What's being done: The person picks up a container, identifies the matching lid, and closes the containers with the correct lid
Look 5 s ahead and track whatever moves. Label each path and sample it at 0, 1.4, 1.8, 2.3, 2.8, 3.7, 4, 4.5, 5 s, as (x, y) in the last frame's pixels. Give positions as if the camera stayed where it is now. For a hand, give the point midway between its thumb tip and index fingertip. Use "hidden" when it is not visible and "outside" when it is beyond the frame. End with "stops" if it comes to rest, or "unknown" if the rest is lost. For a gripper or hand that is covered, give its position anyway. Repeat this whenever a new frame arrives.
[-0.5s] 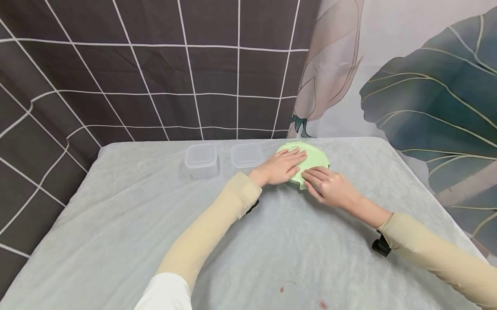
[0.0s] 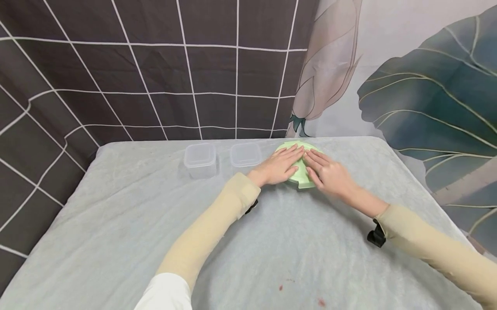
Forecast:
left hand: (305, 159) (293, 159) (287, 161) (287, 166) (289, 159) (284, 161) stops
right hand: (309, 163) (305, 153) (308, 153) (313, 155) (312, 155) unknown

